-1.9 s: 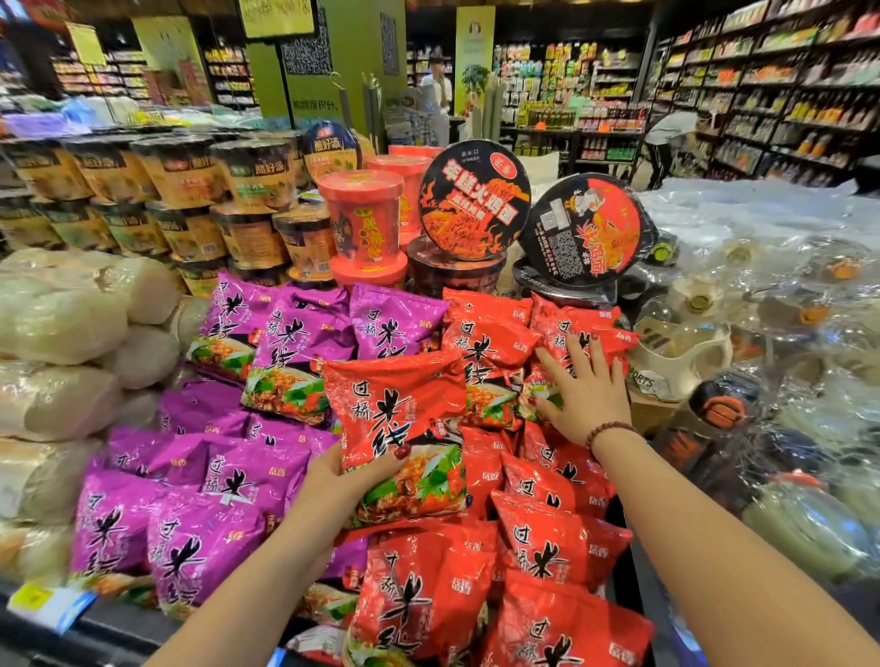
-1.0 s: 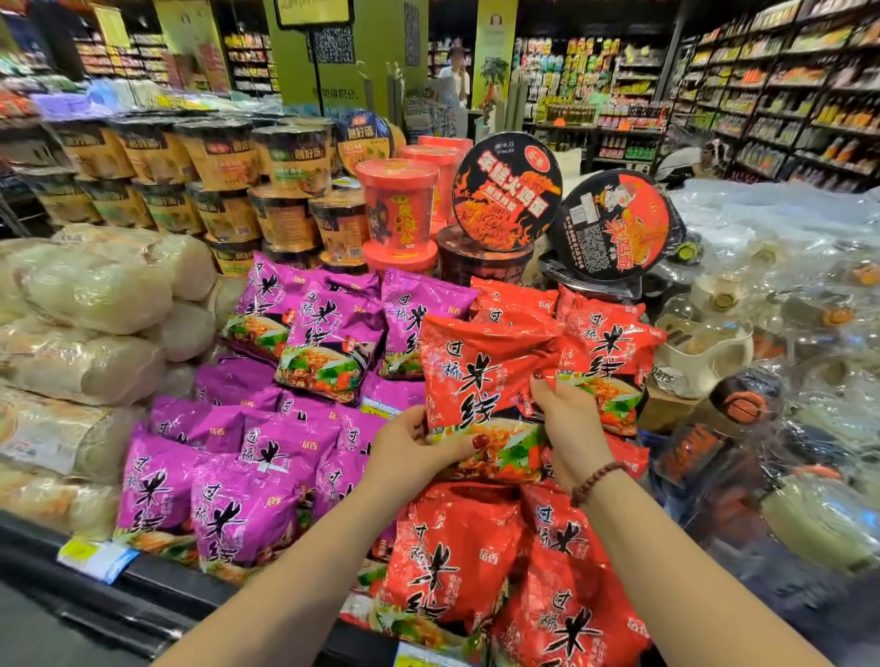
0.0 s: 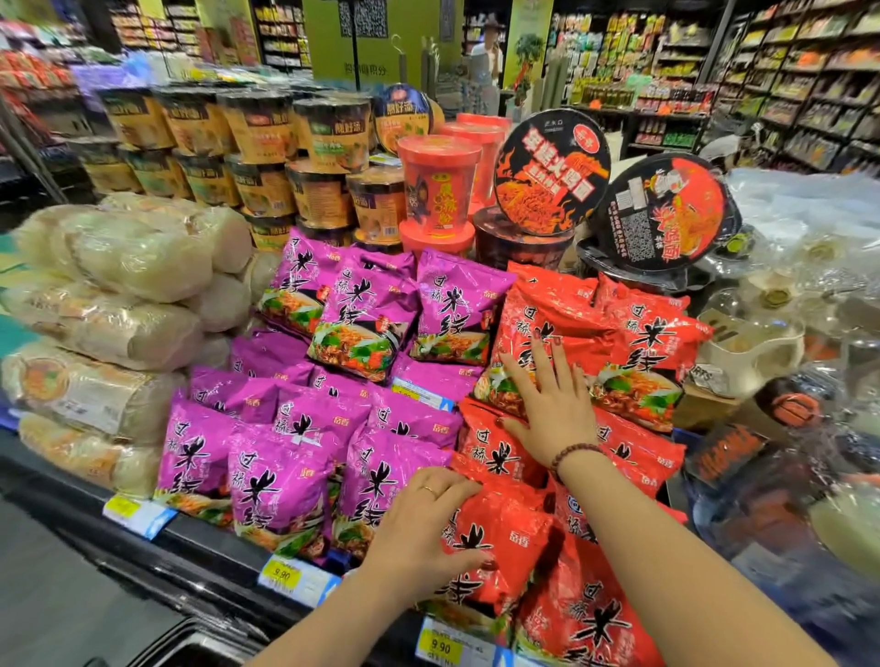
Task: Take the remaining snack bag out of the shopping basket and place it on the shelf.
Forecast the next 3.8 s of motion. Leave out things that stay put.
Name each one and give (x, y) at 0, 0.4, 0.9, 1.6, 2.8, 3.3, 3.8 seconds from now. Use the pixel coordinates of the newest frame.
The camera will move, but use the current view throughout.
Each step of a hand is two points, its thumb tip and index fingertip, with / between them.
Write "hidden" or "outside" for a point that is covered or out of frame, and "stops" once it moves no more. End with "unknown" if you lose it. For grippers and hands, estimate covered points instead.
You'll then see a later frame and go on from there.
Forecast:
left hand: (499, 554)/(485, 480) (470, 541)/(467, 469) (163, 624)/(177, 564) outside outside outside outside
right hand: (502, 413)/(506, 350) (497, 414)/(508, 346) (280, 577)/(286, 507) outside outside outside outside

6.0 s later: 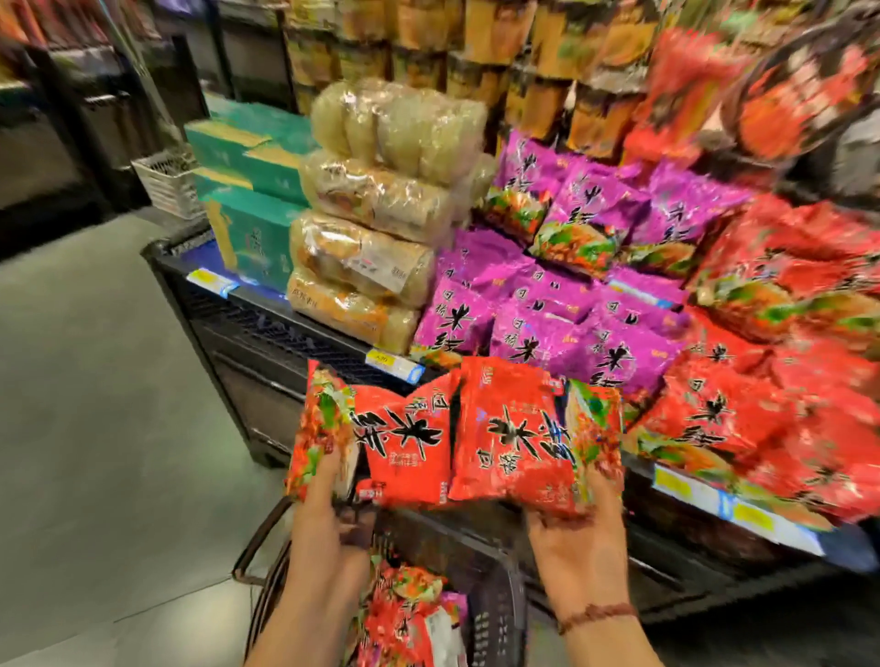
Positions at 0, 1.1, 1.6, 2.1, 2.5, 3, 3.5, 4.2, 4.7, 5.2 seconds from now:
red rice noodle bag: (374, 437) (733, 326) (740, 322) (695, 321) (707, 323) (708, 315) (767, 316) (825, 301) (791, 281) (769, 291)
red rice noodle bag: (533, 437) (875, 371) outside (874, 291) (869, 286) outside outside stops
left hand: (343, 447)/(363, 440) (742, 336)/(729, 339) (726, 326)/(716, 339) (690, 329)/(667, 341) (706, 330)/(679, 341) (702, 331)/(681, 339) (786, 336)/(726, 332) (781, 327)/(753, 320) (731, 379)/(718, 348) (738, 437)/(729, 372)
right hand: (586, 459)/(578, 443) outside outside outside (810, 327)/(840, 279) (826, 319)/(855, 278) (844, 330)/(831, 327) outside/(871, 305) (803, 296)/(827, 303) (739, 329)/(756, 280)

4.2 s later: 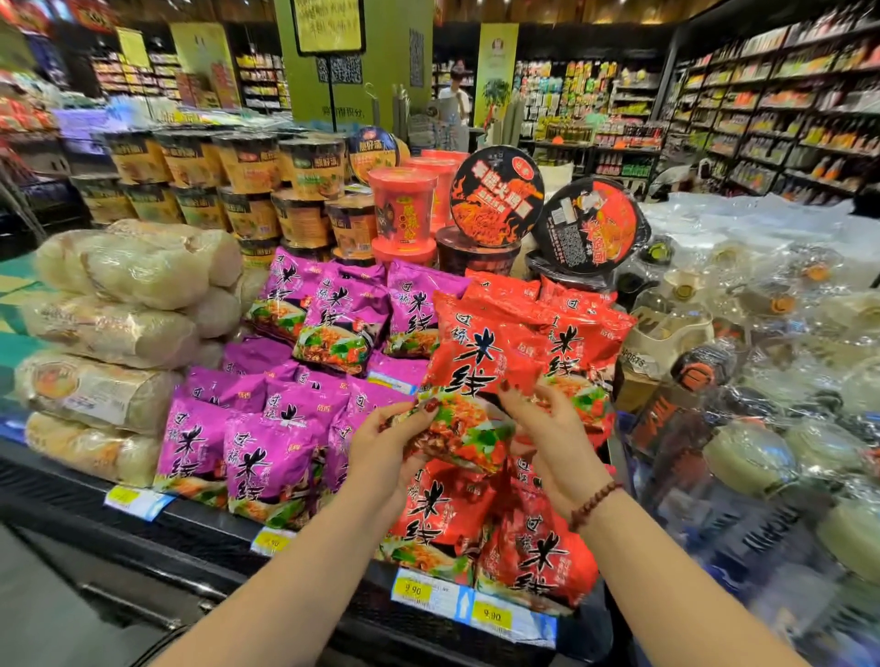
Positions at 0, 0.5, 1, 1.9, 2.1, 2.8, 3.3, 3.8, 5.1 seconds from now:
red rice noodle bag: (477, 381) (494, 357) (493, 365) stops
left hand: (434, 414)/(420, 409) (432, 467)/(418, 437) (458, 526)/(447, 456) (442, 518)/(433, 462) (392, 529)/(388, 481) outside outside outside outside
right hand: (496, 389)/(516, 379) (491, 372)/(518, 374) (469, 407)/(469, 359) (464, 418)/(465, 367) (458, 427)/(465, 384) outside/(156, 615) outside outside unknown

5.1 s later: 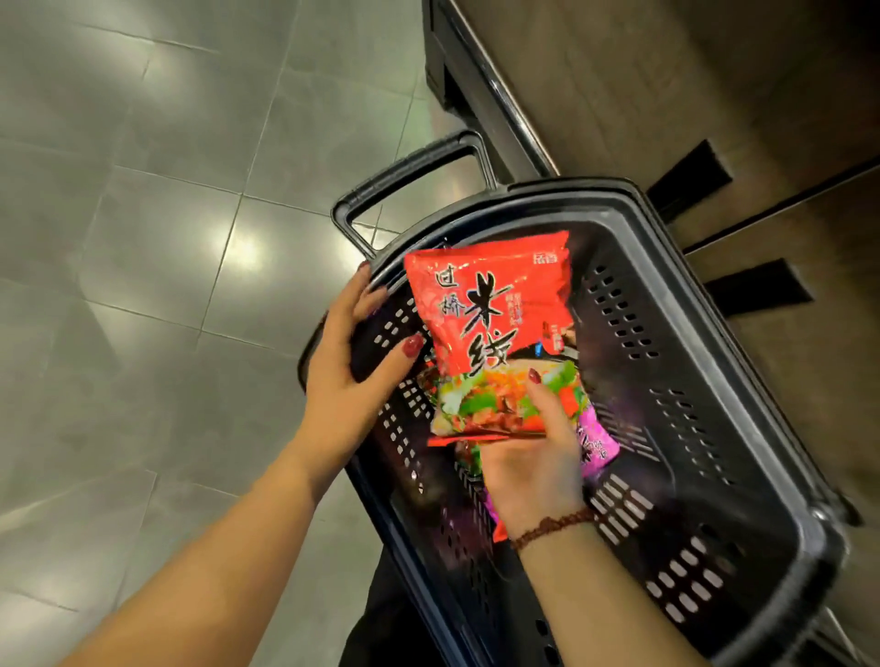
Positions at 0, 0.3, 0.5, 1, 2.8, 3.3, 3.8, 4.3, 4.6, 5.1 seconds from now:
red rice noodle bag: hidden (391, 323) (338, 326) (306, 322) hidden hidden hidden hidden hidden hidden
left hand: (418, 340)/(371, 267) (393, 366)/(320, 267) (332, 369)/(288, 274) (315, 375)/(266, 289) unknown

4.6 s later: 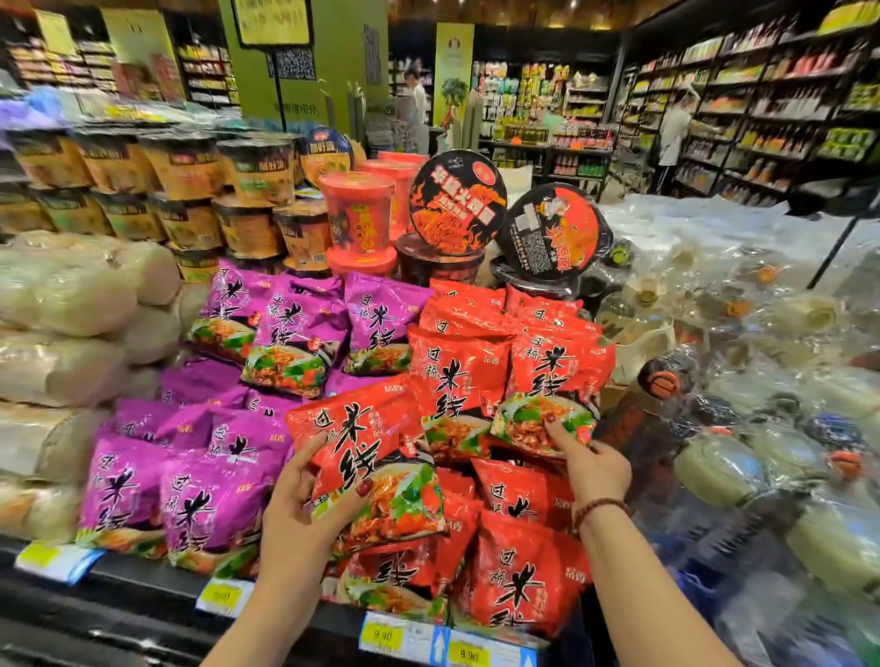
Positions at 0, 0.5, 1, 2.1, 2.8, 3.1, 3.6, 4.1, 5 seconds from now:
red rice noodle bag: (370, 465) (385, 476) (389, 476) (451, 407) (448, 400) (444, 404) (425, 419) hidden hidden
left hand: (371, 487)/(329, 427) (382, 496)/(342, 438) (383, 501)/(345, 442) (435, 459)/(437, 369) (432, 454)/(431, 364) (412, 462)/(417, 382) (234, 543)/(243, 489) outside outside
right hand: (543, 421)/(561, 436) (519, 439)/(535, 365) (508, 441)/(527, 370) (440, 457)/(476, 379) (438, 450)/(466, 366) (438, 452)/(459, 376) (293, 551)/(302, 480) outside outside

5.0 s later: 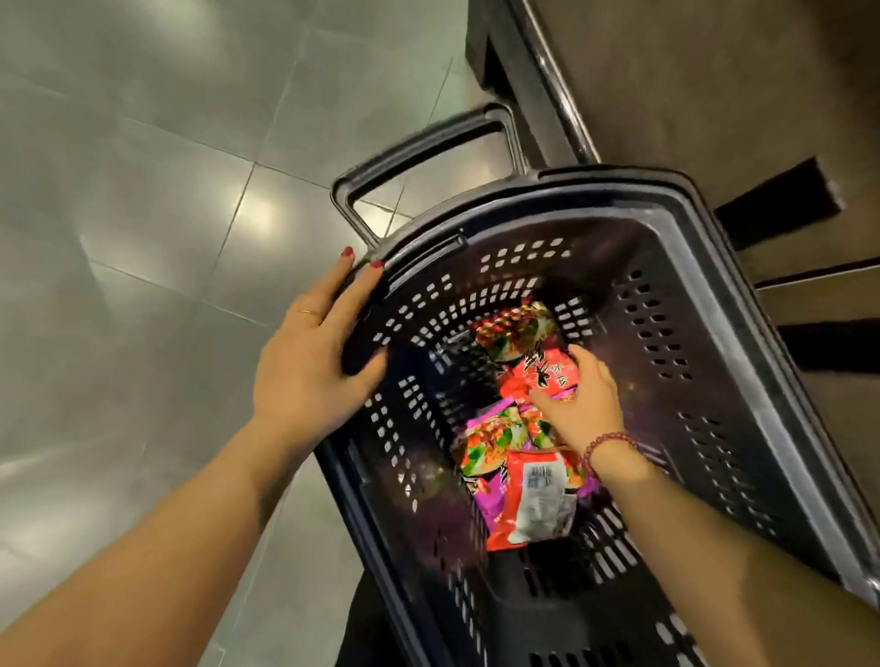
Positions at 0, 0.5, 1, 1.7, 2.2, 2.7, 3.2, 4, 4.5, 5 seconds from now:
red rice noodle bag: (529, 352) (522, 341) (507, 345) (478, 410) (521, 413) (467, 394) (464, 368) (450, 446) hidden hidden
red rice noodle bag: (536, 498) (536, 498) (536, 498) (536, 498) (536, 498) (536, 498) (527, 503) (661, 528) hidden hidden
left hand: (384, 352)/(374, 262) (376, 354)/(367, 266) (375, 352)/(365, 264) (495, 442)/(474, 381) (493, 496)/(484, 447) (485, 446)/(458, 401) (468, 410)/(463, 375) (476, 516)/(441, 448) unknown
right hand: (531, 393)/(565, 350) (493, 365)/(542, 349) (490, 376)/(536, 310) (496, 453)/(472, 335) (519, 456)/(533, 404) (530, 435)/(530, 425) (540, 438)/(562, 476) (653, 568)/(716, 539) unknown

